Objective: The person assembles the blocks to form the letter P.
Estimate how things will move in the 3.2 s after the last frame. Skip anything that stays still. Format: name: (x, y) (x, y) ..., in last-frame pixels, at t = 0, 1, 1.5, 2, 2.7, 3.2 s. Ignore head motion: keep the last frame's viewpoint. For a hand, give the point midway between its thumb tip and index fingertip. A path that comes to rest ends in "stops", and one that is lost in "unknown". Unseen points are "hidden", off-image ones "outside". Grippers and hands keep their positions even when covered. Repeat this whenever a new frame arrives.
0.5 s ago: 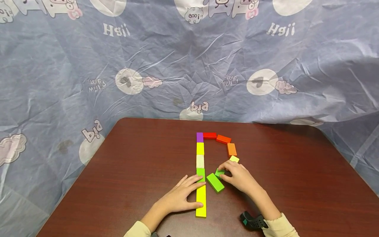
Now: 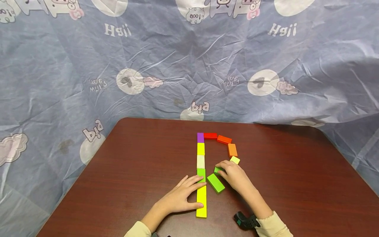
small green cube block: (218, 170) (208, 169) stops
green rectangular block: (216, 183) (216, 183) (215, 183) (222, 183) (221, 174) (221, 173)
right hand: (221, 171) (211, 169) (218, 177) (226, 187) (227, 177) (226, 176)

